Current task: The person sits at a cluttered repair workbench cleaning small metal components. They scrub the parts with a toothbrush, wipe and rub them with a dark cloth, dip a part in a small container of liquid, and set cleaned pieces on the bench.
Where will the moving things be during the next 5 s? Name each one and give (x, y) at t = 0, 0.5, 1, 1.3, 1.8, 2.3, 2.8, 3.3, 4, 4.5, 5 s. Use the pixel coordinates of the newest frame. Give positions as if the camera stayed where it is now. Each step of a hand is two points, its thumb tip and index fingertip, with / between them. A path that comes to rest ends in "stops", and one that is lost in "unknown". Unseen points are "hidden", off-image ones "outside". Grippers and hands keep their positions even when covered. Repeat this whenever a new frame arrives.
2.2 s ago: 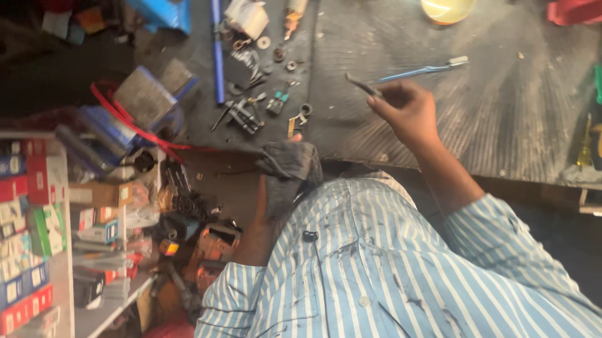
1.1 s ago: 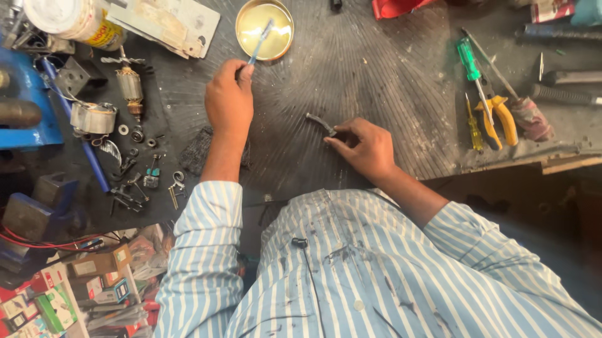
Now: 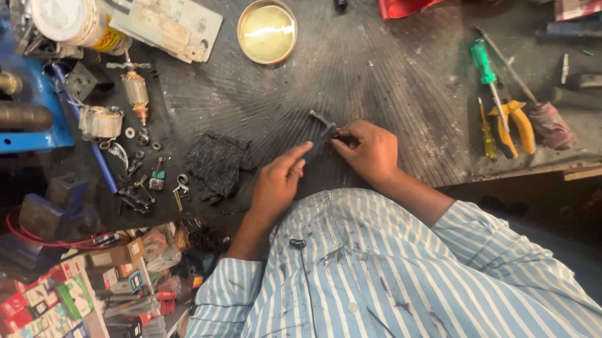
blue toothbrush: (311, 152) (310, 151) (302, 146) (300, 145) (297, 147) (306, 149) (309, 149) (306, 147) (299, 140) (300, 141) (313, 148)
right hand: (332, 142)/(342, 133) (334, 142)/(344, 134) (330, 140)/(341, 132) (333, 139)/(339, 127) (334, 134)/(339, 123) (336, 134)/(340, 124) (334, 136)/(338, 123) (337, 132)/(339, 121) stops

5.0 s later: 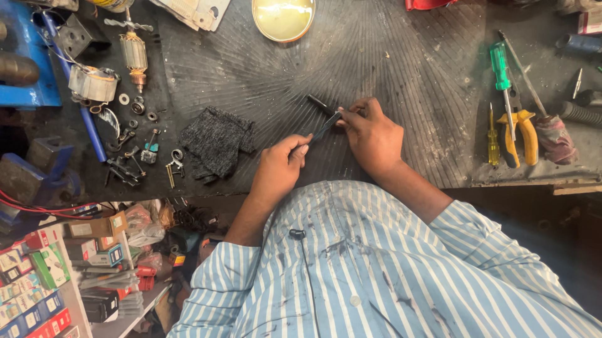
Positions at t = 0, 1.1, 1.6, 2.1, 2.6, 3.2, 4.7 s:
blue toothbrush: (315, 137) (308, 133) (314, 140) (315, 134) (313, 134) (338, 129) (306, 119)
black tubular sleeve: (325, 108) (342, 129) (341, 129) (341, 124) (342, 119) (356, 115) (344, 106)
left hand: (307, 147)/(310, 138) (302, 148)/(305, 126) (302, 159)/(313, 138) (304, 152)/(314, 130) (313, 153)/(315, 128) (333, 155)/(336, 126) (299, 143)/(307, 116)
right hand: (339, 124)/(341, 111) (351, 137)/(360, 122) (343, 136)/(350, 134) (342, 135)/(349, 128) (344, 129)/(351, 112) (355, 117)/(358, 107) (343, 112)/(347, 100)

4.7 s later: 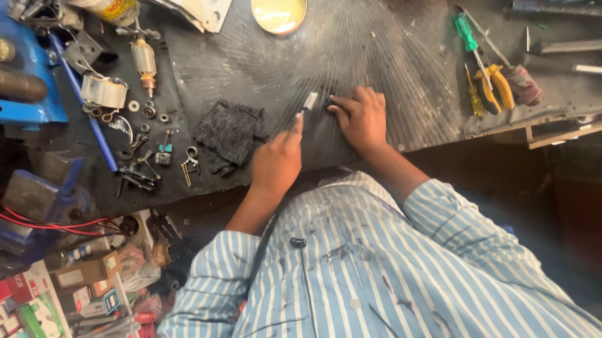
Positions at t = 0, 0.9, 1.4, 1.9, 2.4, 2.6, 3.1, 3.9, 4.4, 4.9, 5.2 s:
blue toothbrush: (302, 115) (322, 113) (314, 115) (313, 114) (284, 108) stops
dark grey cloth: (229, 134) (229, 134) (229, 134) (229, 134) (229, 134) (227, 127) (233, 162) (375, 158) (363, 147) stops
black tubular sleeve: (332, 102) (329, 111) (327, 112) (323, 108) (329, 113) (328, 118) (339, 144) hidden hidden hidden hidden
left hand: (296, 143)/(300, 116) (305, 143)/(311, 120) (295, 146)/(308, 122) (292, 143)/(304, 119) (247, 127)/(238, 115) (242, 147)/(231, 143) (195, 156)/(204, 146) (343, 148)/(335, 144) (336, 155)/(333, 143) (339, 143)/(339, 134) (339, 150)/(337, 134)
right hand: (332, 108)/(334, 96) (339, 124)/(334, 115) (334, 122)/(332, 116) (334, 117)/(331, 111) (343, 125)/(343, 109) (343, 126)/(342, 112) (363, 148)/(358, 133) (356, 152)/(355, 133) (354, 150)/(353, 136) (354, 143)/(338, 135) (356, 151)/(341, 132)

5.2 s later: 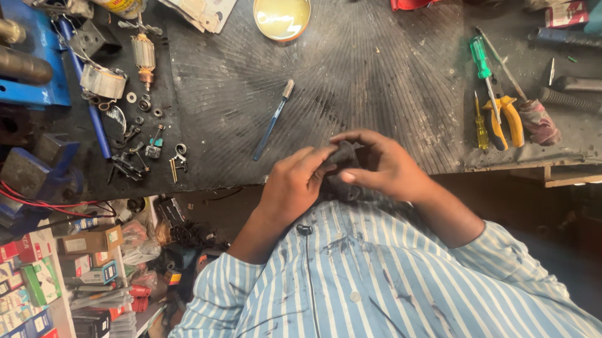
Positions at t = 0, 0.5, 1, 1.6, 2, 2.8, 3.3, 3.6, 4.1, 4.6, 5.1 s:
dark grey cloth: (344, 173) (330, 176) (309, 173) (252, 178) (263, 206) (265, 192) (281, 177) (272, 158) (331, 168) (293, 149) (298, 144)
black tubular sleeve: hidden hidden hidden hidden hidden hidden (301, 184) (320, 166) (352, 74) outside outside
left hand: (332, 163)/(332, 147) (331, 156)/(338, 152) (321, 158)/(307, 155) (292, 163)/(304, 156) (295, 166)/(291, 178) (298, 177)/(312, 170) (289, 148)/(310, 154) (272, 133)/(291, 130) (325, 171)/(327, 160) (294, 152)/(288, 143) (301, 151)/(297, 146)
right hand: (351, 167)/(340, 144) (347, 158)/(342, 146) (339, 138)/(340, 161) (318, 162)/(318, 152) (319, 173)/(331, 188) (309, 192)/(314, 151) (312, 194)/(313, 168) (325, 176)/(333, 141) (341, 176)/(346, 132) (372, 29)/(367, 17) (345, 103)/(345, 89)

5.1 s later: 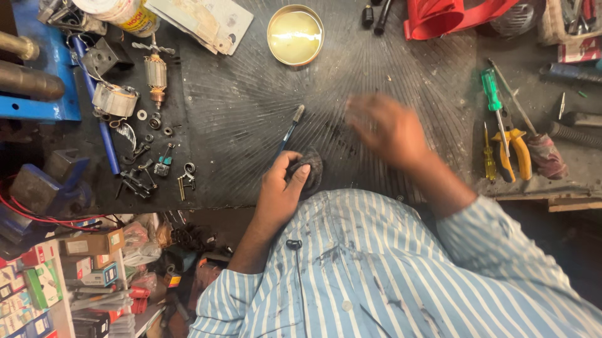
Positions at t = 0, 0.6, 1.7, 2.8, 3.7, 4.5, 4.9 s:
dark grey cloth: (307, 171) (327, 176) (237, 210) (182, 254) (218, 249) (221, 159) (207, 153)
small teal and grey switch: (163, 166) (163, 166) (163, 166) (163, 166) (163, 166) (182, 157) (179, 186)
left hand: (307, 166)/(303, 161) (311, 167)/(346, 154) (259, 197)/(272, 190) (198, 255)/(210, 237) (222, 248)/(261, 229) (224, 155)/(204, 142) (228, 185)/(210, 179)
right hand: (353, 121)/(353, 108) (351, 152)/(343, 139) (265, 175)/(264, 153) (259, 235)/(252, 224) (243, 177)/(247, 173) (277, 162)/(269, 138) (278, 210)/(273, 184)

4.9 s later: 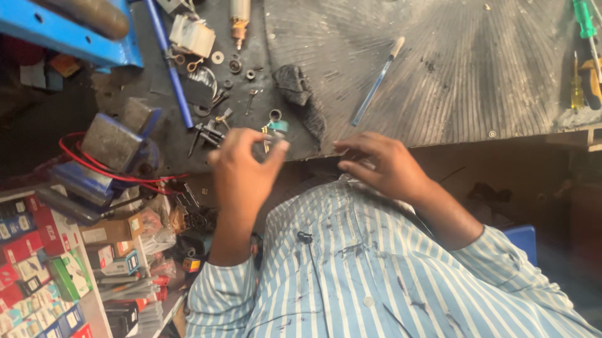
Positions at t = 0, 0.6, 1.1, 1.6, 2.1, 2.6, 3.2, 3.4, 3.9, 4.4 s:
blue toothbrush: (378, 82) (378, 82) (355, 86) (400, 89) (398, 96) (396, 100) (395, 99) (396, 91) (390, 98) (385, 105)
small teal and grey switch: (276, 131) (391, 124) (402, 80) stops
left hand: (284, 146)/(264, 141) (382, 145)/(362, 130) (332, 102)/(324, 95) (358, 113)/(357, 102) (358, 120)/(356, 116) (361, 123)/(358, 119) (361, 121)/(358, 113) (358, 120)/(358, 107) (357, 123)/(355, 115) (350, 124)/(347, 121)
right hand: (342, 166)/(335, 139) (380, 145)/(387, 132) (387, 111)/(393, 81) (377, 106)/(397, 64) (374, 108)/(397, 64) (376, 108)/(398, 62) (375, 108)/(401, 58) (376, 108)/(401, 57) (377, 107)/(401, 60) (375, 108)/(399, 62)

